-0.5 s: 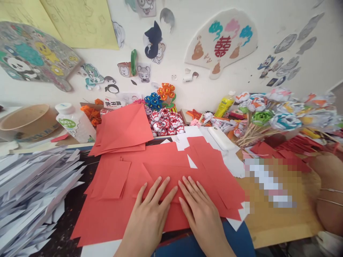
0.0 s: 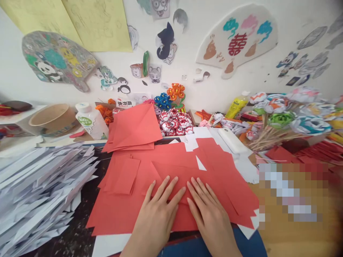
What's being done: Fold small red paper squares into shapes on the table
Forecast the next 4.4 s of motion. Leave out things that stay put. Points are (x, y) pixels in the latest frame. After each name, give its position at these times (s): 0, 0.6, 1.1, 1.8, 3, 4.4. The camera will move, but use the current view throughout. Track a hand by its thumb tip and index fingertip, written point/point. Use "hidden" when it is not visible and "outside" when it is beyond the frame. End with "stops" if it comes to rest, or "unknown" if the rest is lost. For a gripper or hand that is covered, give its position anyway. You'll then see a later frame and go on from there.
creased red paper sheet: (178, 178) (177, 181) (178, 182) (179, 182) (170, 184) (175, 188)
left hand: (171, 205)/(186, 188) (171, 204)/(186, 189) (172, 205)/(187, 189) (172, 204)/(187, 190) (157, 223)/(168, 202) (153, 221)/(166, 203)
right hand: (190, 201)/(188, 182) (191, 200)/(188, 183) (194, 201)/(189, 185) (193, 200)/(189, 185) (196, 196)/(188, 194) (197, 215)/(211, 215)

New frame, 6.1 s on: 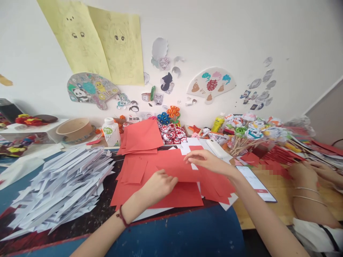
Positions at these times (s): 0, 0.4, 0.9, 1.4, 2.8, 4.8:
creased red paper sheet: (180, 168) (169, 173) (166, 173) (165, 165) (156, 151) (165, 183)
left hand: (171, 181)/(171, 186) (169, 158)/(166, 164) (165, 160)/(164, 164) (143, 156)/(142, 160) (148, 144)/(149, 146) (152, 144)/(151, 145)
right hand: (189, 159)/(185, 161) (175, 161)/(173, 160) (170, 160)/(170, 161) (176, 155)/(176, 157) (171, 149)/(168, 152) unknown

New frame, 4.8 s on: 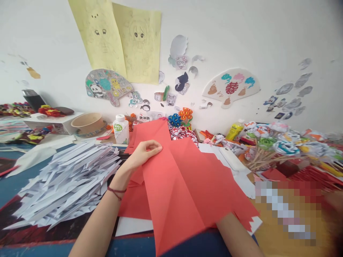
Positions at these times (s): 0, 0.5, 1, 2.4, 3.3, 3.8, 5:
creased red paper sheet: (174, 193) (173, 205) (168, 199) (172, 201) (176, 192) (175, 194) (167, 195)
left hand: (163, 147)/(162, 147) (169, 162)/(167, 165) (167, 159)/(166, 162) (176, 161)/(176, 166) (165, 157)/(161, 158) (159, 161)/(155, 164) (154, 180)/(150, 162)

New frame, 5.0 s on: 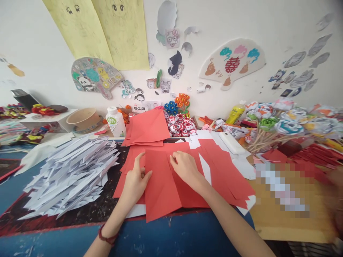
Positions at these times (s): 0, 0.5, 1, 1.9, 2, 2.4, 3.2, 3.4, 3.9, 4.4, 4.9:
creased red paper sheet: (163, 182) (165, 179) (163, 181) (175, 155) (173, 152) (167, 142) (167, 146) stops
left hand: (150, 170)/(145, 153) (152, 170)/(146, 153) (154, 184)/(145, 164) (165, 165)/(159, 145) (168, 162)/(166, 142) (170, 145)/(167, 135) (165, 141)/(165, 141) (165, 141)/(165, 141) (165, 142)/(165, 140) (165, 142)/(165, 139) (162, 144)/(158, 150)
right hand: (175, 155)/(177, 163) (175, 157)/(176, 160) (175, 163)/(176, 164) (184, 155)/(181, 159) unknown

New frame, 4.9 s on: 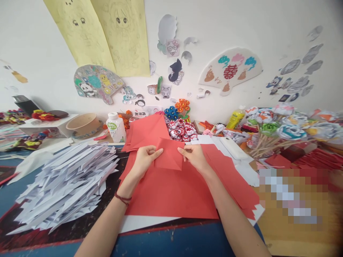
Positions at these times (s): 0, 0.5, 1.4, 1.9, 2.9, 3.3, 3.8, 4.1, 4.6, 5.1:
creased red paper sheet: (169, 154) (167, 157) (172, 153) (174, 149) (173, 174) (184, 161) (169, 176) (169, 176) (166, 157) (173, 159)
left hand: (164, 150)/(160, 156) (157, 147)/(155, 150) (163, 152)/(159, 159) (161, 150)/(160, 156) (167, 160)/(167, 164) (157, 152)/(159, 155) (166, 158)/(165, 165) (167, 158)/(163, 166) (155, 146)/(157, 148) (167, 159)/(174, 148)
right hand: (178, 148)/(185, 159) (176, 150)/(184, 161) (181, 147)/(188, 158) (185, 144)/(188, 155) (174, 155)/(173, 161) (188, 145)/(187, 148) (174, 160)/(173, 164) (178, 163)/(177, 167) (177, 154)/(174, 157) (179, 150)/(185, 156)

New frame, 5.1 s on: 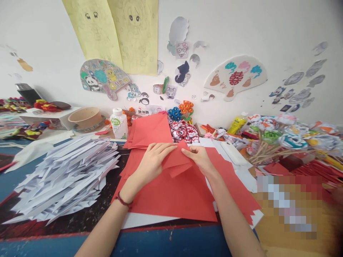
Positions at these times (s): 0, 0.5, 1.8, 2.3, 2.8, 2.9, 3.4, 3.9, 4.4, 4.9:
creased red paper sheet: (176, 159) (170, 152) (173, 177) (173, 177) (174, 180) (174, 179) (175, 172) (175, 169) (163, 166) (156, 167)
left hand: (171, 159)/(178, 148) (165, 148)/(161, 152) (173, 158)/(172, 161) (173, 161)/(173, 164) (173, 158)/(174, 162) (173, 157)/(173, 160) (165, 157)/(163, 160) (164, 156)/(161, 156) (158, 157)/(148, 158) (152, 159)/(143, 161)
right hand: (183, 150)/(188, 157) (183, 151)/(180, 152) (177, 160)/(176, 163) (176, 161)/(176, 165) (177, 159)/(175, 162) (177, 158)/(175, 161) (180, 156)/(181, 159) (183, 153)/(182, 156) (176, 156)/(175, 148) (176, 157)/(175, 149)

